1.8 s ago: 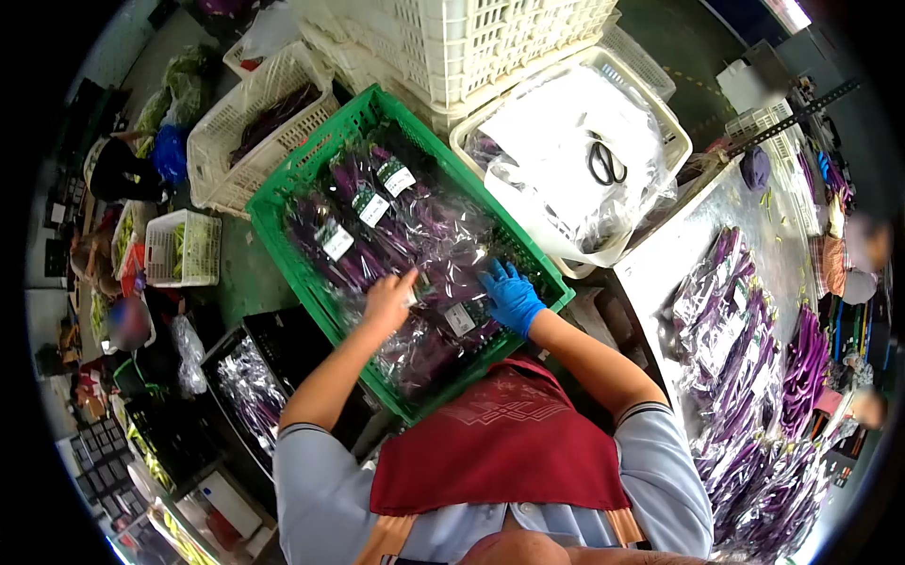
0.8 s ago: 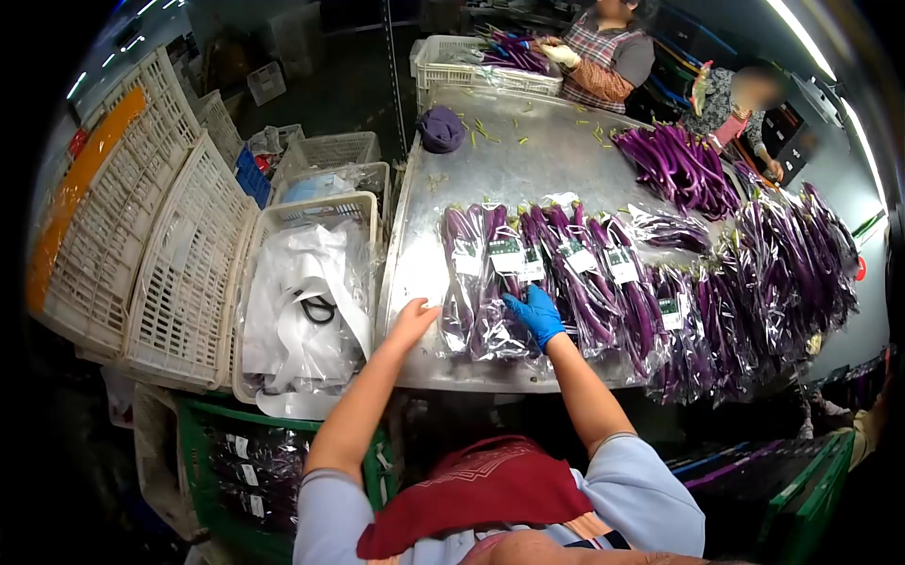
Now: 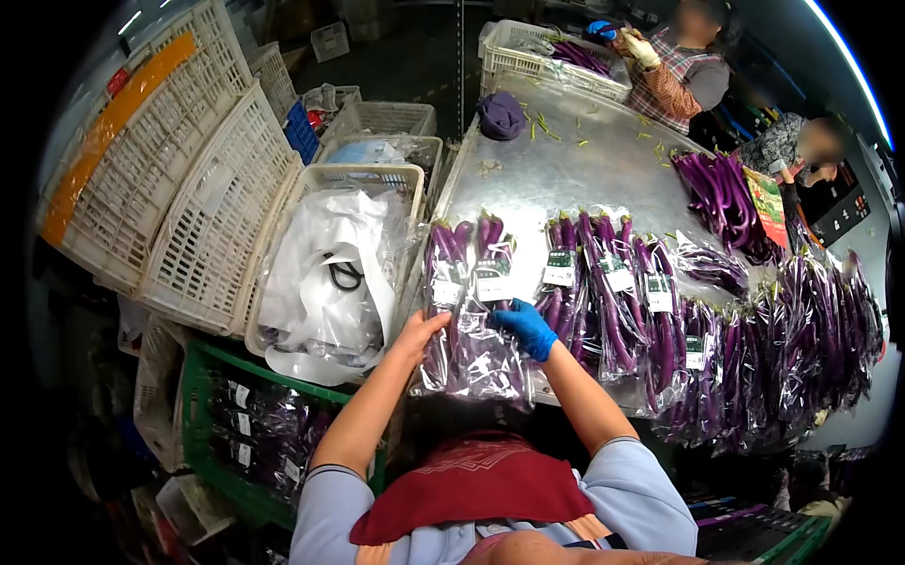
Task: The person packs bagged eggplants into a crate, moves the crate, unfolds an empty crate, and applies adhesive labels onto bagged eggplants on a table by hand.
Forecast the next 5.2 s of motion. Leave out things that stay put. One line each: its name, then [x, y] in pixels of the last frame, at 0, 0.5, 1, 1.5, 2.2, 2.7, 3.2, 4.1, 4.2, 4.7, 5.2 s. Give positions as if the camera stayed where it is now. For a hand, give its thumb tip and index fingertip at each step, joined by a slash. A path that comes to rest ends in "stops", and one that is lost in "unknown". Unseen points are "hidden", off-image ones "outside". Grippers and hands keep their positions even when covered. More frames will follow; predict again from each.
bunch of bagged eggplants: [474, 308] [474, 300] [475, 294] [367, 345] [243, 430] [243, 428] [249, 438] stops
left hand: [450, 314]/[450, 312] [441, 317]/[442, 313] [456, 307]/[455, 300] [365, 404]/[343, 373] [251, 465]/[252, 468] [219, 427]/[213, 429] [262, 484]/[259, 483] [260, 484]/[238, 471] [279, 456]/[258, 442] [231, 488]/[211, 500] [193, 449]/[179, 444]
right hand: [493, 316]/[490, 307] [552, 288]/[577, 273] [506, 300]/[511, 274] [417, 373]/[416, 325] [245, 400]/[243, 388] [251, 405]/[253, 382] [268, 432]/[265, 424] [327, 450]/[315, 451] [335, 458]/[325, 458] [351, 483]/[348, 486] [349, 479]/[348, 472]

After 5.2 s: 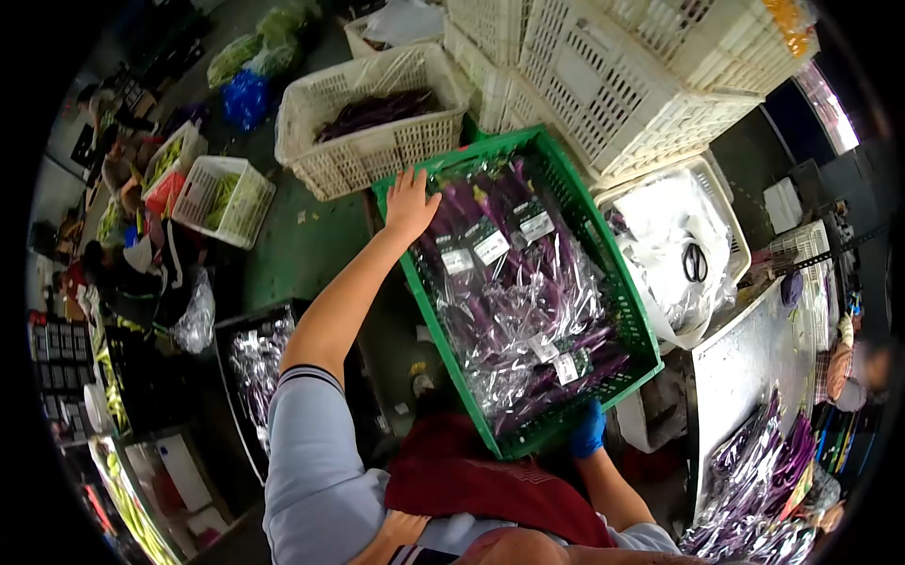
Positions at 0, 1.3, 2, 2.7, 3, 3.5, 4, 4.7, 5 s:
green plastic crate: [516, 294] [438, 316] [393, 359] [375, 317] [385, 342] [390, 362] [251, 383] stops
left hand: [437, 196]/[420, 169] [260, 336]/[261, 348] outside outside outside outside [422, 417]/[394, 390] [638, 416]/[640, 409] [705, 479]/[705, 478]
right hand: [589, 401]/[581, 391] [630, 337]/[634, 352] [391, 209]/[403, 202] [304, 206]/[310, 207] [308, 236]/[311, 234] [578, 393]/[566, 390] [625, 427]/[621, 429] outside unknown

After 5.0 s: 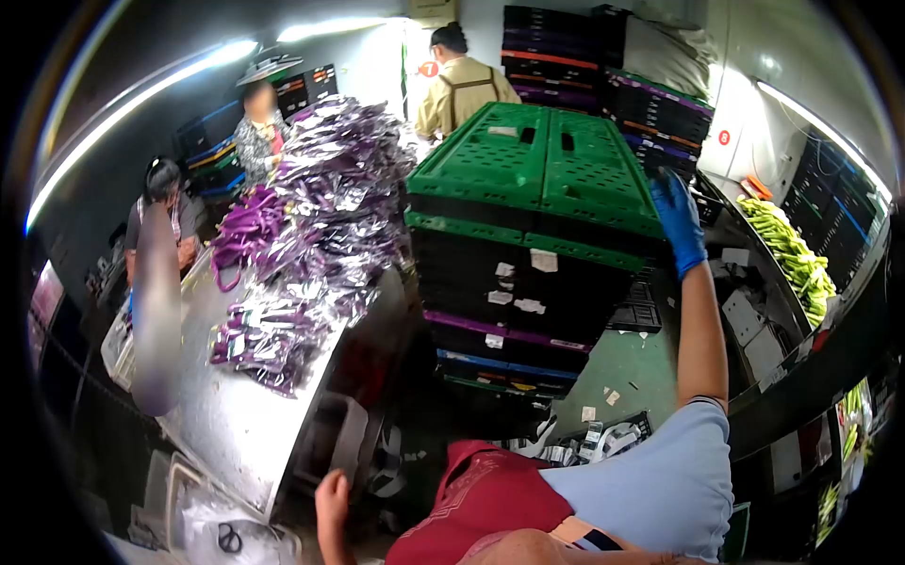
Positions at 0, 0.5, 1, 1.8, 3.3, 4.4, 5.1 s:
green folding crate with yellow latches: [537, 162] [552, 164] [557, 172] outside outside outside outside
left hand: [343, 478]/[341, 471] [431, 162]/[428, 175] [410, 177]/[409, 177] outside outside outside outside
right hand: [654, 185]/[663, 169] [642, 185]/[629, 188] [701, 173]/[676, 154] outside outside outside outside

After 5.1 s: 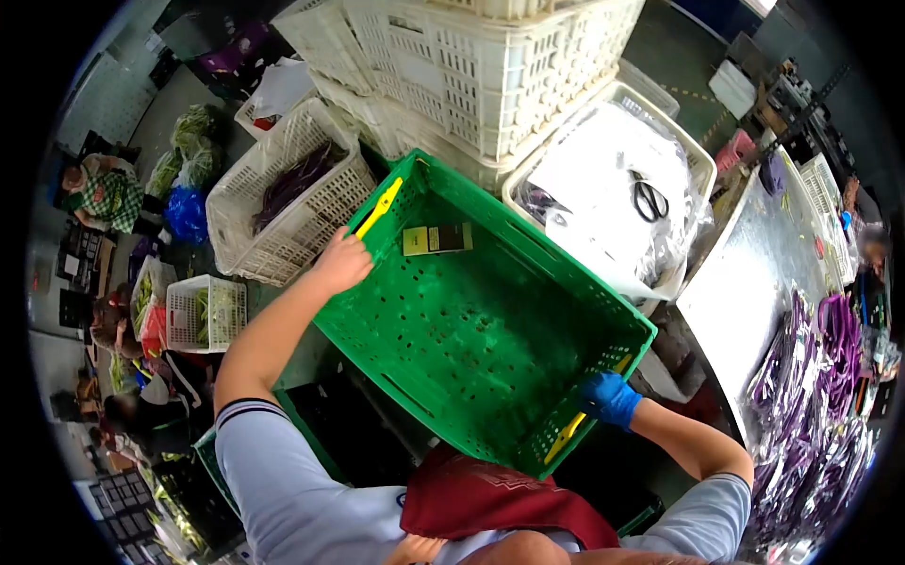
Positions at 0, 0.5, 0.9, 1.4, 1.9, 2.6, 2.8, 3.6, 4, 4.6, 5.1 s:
green folding crate with yellow latches: [478, 314] [497, 331] [496, 343] [535, 325] stops
bunch of bagged eggplants: [778, 367] [778, 367] [778, 367] [778, 367] [786, 360] [784, 326] [749, 303] [754, 304] [755, 309] [652, 306] [430, 294]
left hand: [365, 271]/[358, 266] [380, 346]/[355, 330] [393, 365]/[385, 360] [391, 330]/[365, 319] [786, 348]/[773, 342] [776, 305]/[773, 299] [743, 300]/[741, 294] [749, 300]/[742, 296] [757, 318]/[753, 305] [652, 379]/[629, 347] [426, 334]/[405, 334]
right hand: [581, 404]/[583, 400] [491, 429]/[499, 419] [589, 461]/[587, 446] [795, 412]/[800, 403] [787, 396]/[796, 388] [812, 370]/[819, 355] [768, 331]/[780, 319] [782, 332]/[791, 329] [776, 339]/[776, 324] [710, 363]/[705, 313] [482, 293]/[477, 262]

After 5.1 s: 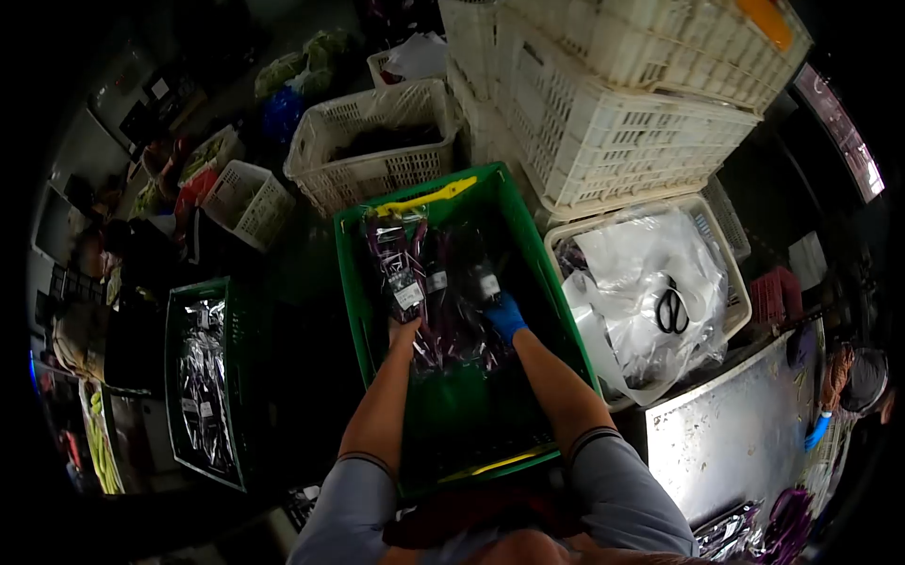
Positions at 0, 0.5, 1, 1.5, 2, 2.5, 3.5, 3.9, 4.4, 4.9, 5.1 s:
labeled bag of eggplants: hidden hidden hidden [716, 533] [707, 504] [702, 502] [461, 408] [479, 371] [480, 376] stops
labeled bag of eggplants: [703, 557] [703, 557] [703, 557] [703, 557] [703, 557] [694, 535] [688, 429] [520, 407] [502, 411] stops
left hand: [418, 318]/[400, 309] [421, 323]/[392, 314] [467, 344]/[469, 316] [638, 345]/[646, 327] [715, 523]/[713, 511] [704, 519]/[704, 507] [473, 414]/[481, 381] [464, 387]/[470, 358] [481, 426]/[484, 397] [487, 415]/[494, 386] [487, 387]/[493, 359]
right hand: [483, 311]/[495, 284] [496, 293]/[512, 271] [504, 361]/[497, 346] [714, 540]/[724, 536] [718, 562]/[718, 561] [717, 550]/[708, 553] [708, 467]/[710, 433] [563, 435]/[555, 417] [486, 449]/[474, 446] [522, 467]/[514, 458] [522, 469]/[515, 459]

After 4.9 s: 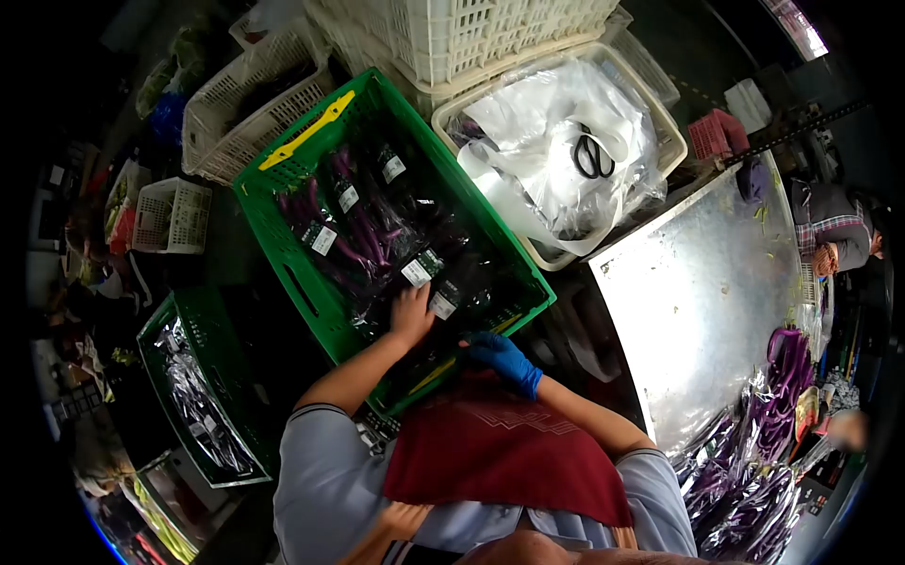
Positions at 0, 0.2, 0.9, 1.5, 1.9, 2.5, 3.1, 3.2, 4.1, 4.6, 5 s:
labeled bag of eggplants: hidden hidden [698, 456] [696, 404] [691, 358] [687, 291] [722, 316] [722, 316] [700, 293] [680, 253] [697, 257]
clear bag of eggplants: hidden hidden [770, 452] [770, 452] [753, 415] [735, 380] [723, 372] [722, 375] [734, 370] stops
labeled bag of eggplants: hidden hidden hidden [695, 474] [695, 474] [695, 474] [694, 467] [683, 462] [693, 377] [691, 310] [686, 304]
left hand: [432, 309]/[428, 278] [423, 282]/[417, 253] [448, 213]/[435, 189] [697, 396]/[694, 379] [696, 355]/[702, 331] [687, 287]/[692, 268] [712, 373]/[726, 348] [711, 379]/[730, 358] [687, 308]/[679, 285] [669, 256]/[661, 240] [621, 215]/[614, 200]
right hand: [472, 351]/[463, 343] [473, 353]/[465, 345] [694, 450]/[704, 453] [711, 401]/[725, 390] [733, 417]/[740, 419] [729, 424]/[733, 424] [694, 477]/[696, 484] [683, 469]/[685, 471] [742, 468]/[749, 458] [696, 321]/[696, 309] [700, 321]/[696, 314]

